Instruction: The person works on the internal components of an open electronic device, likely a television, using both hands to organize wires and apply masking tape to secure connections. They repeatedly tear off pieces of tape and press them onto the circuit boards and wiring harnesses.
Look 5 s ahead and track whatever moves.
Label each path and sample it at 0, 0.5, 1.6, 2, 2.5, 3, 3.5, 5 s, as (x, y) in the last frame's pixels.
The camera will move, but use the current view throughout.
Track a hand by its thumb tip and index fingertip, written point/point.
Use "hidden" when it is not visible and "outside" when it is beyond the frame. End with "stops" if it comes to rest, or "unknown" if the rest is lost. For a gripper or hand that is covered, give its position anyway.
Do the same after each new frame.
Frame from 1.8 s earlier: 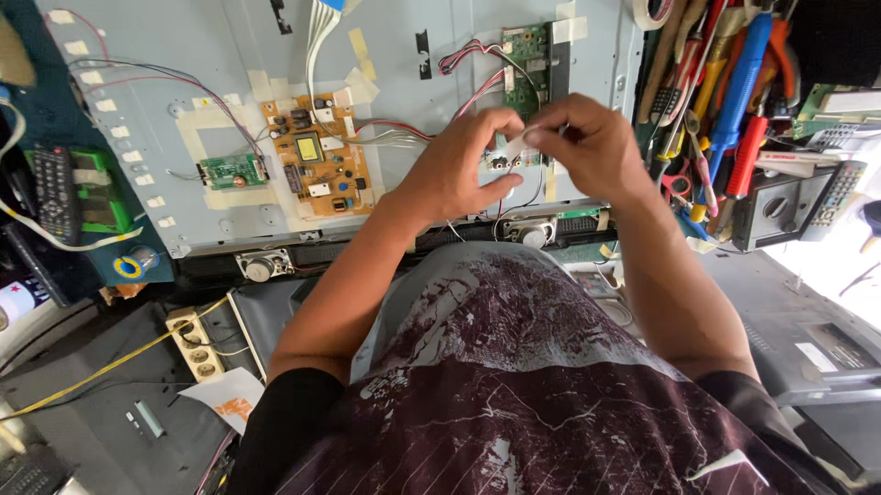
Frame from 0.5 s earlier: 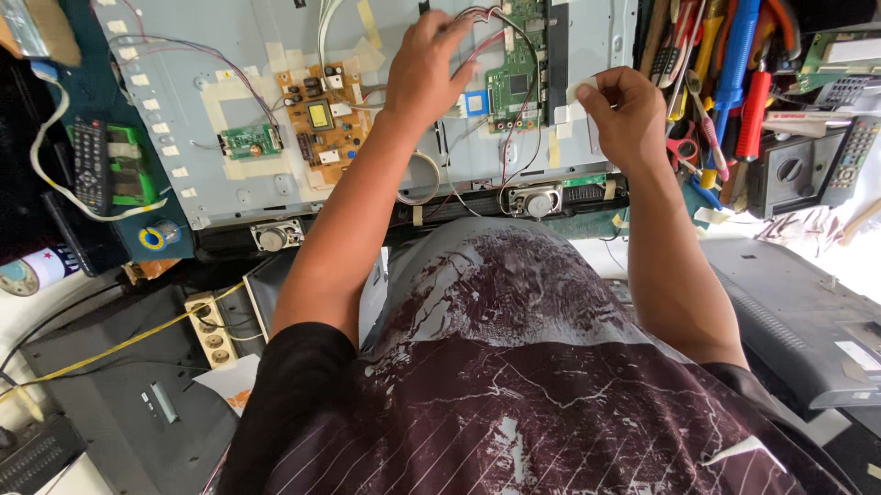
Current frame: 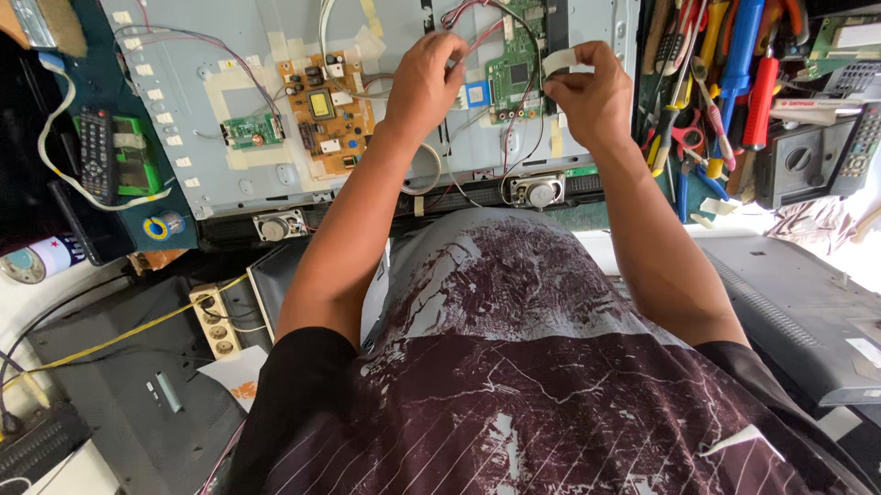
short strip of masking tape: (557, 59) (565, 60) (572, 59) (574, 59) (573, 59) (574, 61) (572, 59) (469, 88)
left hand: (462, 64)/(466, 53) (463, 69)/(472, 52) (442, 119)/(445, 95) (456, 130)/(460, 103) (468, 136)/(461, 96) (466, 140)/(451, 94) (472, 145)/(450, 94) (469, 149)/(441, 98)
right hand: (548, 86)/(571, 62) (551, 81)/(576, 58) (557, 85)/(583, 65) (558, 81)/(585, 58) (556, 84)/(585, 63) (556, 87)/(582, 67) (555, 88)/(580, 66) (466, 96)/(469, 81)

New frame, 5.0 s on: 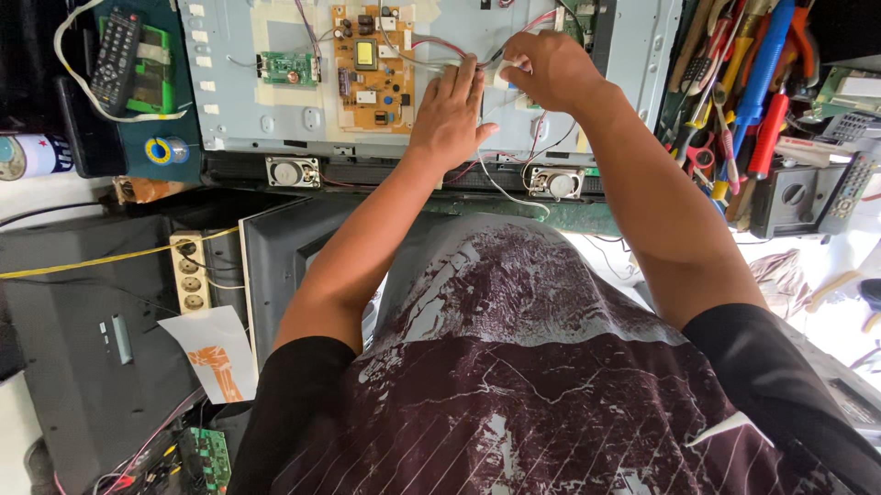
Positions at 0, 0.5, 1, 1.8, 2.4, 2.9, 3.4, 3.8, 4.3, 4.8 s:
short strip of masking tape: (509, 66) (508, 58) (583, 20) hidden hidden outside outside outside outside outside
left hand: (497, 126)/(480, 71) (497, 129)/(480, 71) (502, 112)/(483, 70) (494, 67)/(509, 55) (504, 4)/outside outside/(503, 2) outside (508, 5)/outside (504, 3)/outside (503, 2)/(510, 4)
right hand: (506, 73)/(510, 59) (507, 64)/(509, 54) (588, 12)/(607, 13) unknown

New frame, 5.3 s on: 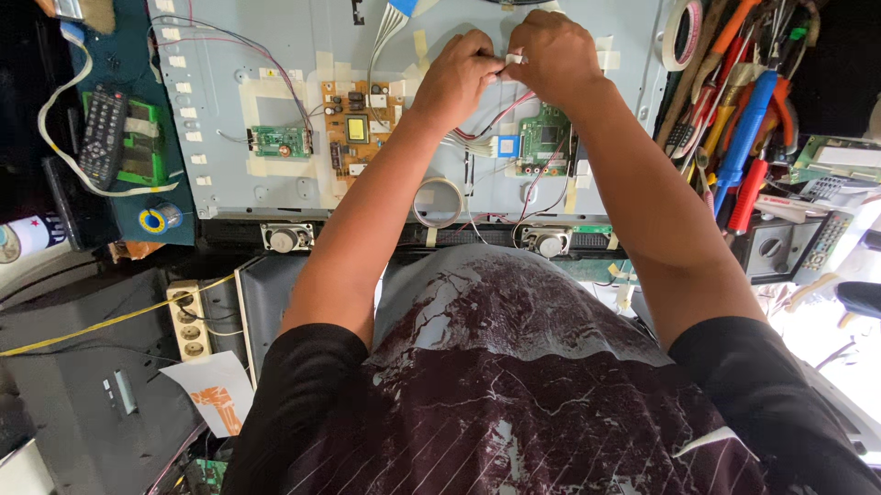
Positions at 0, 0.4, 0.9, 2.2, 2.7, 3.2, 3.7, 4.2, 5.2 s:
short strip of masking tape: (513, 59) (512, 60) (513, 65) (509, 61) (512, 52) (537, 41) hidden hidden hidden
red and black wire bundle: (502, 67) (506, 69) (509, 69) (519, 63) (521, 62) (541, 71) (566, 93) (605, 174) (605, 174)
left hand: (490, 75)/(499, 73) (490, 74)/(502, 70) (492, 77)/(501, 71) (492, 73)/(492, 71) (496, 70)/(498, 64) (500, 66)/(503, 74) (513, 71)/(518, 63) (524, 100)/(507, 95) (457, 225)/(453, 213)
right hand: (506, 71)/(516, 53) (515, 70)/(514, 53) (517, 74)/(525, 62) (509, 59)/(530, 32) (516, 51)/(530, 35) (538, 40)/(546, 33) (645, 210)/(654, 213) (594, 167)/(593, 158) (610, 94)/(601, 47)

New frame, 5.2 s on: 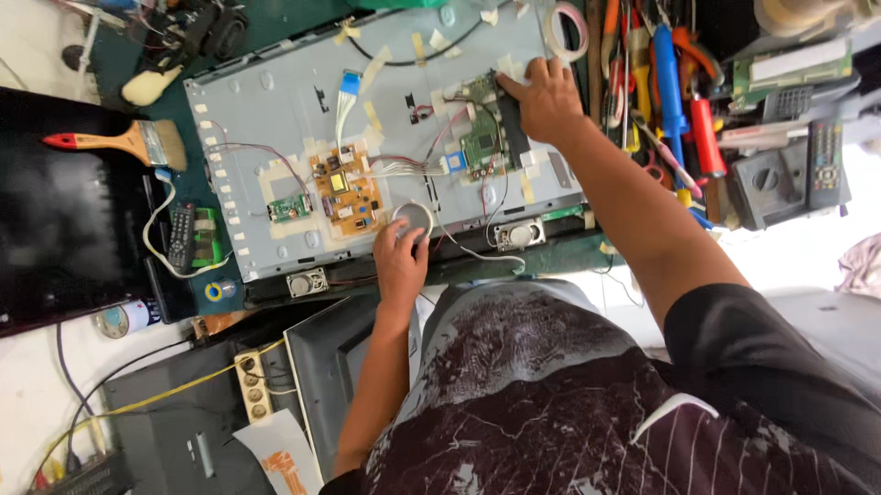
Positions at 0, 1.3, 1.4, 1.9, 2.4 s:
scrap of masking tape: (443, 44) hidden hidden (448, 14) (457, 110)
left hand: (426, 237)/(421, 230) (421, 210)/(414, 199) (424, 175)/(424, 168) (459, 47)/(460, 45) (443, 94)/(446, 91)
right hand: (520, 102)/(498, 72) (582, 151)/(575, 112) (595, 170)/(586, 139) (630, 271)/(633, 251) (586, 255)/(590, 238)

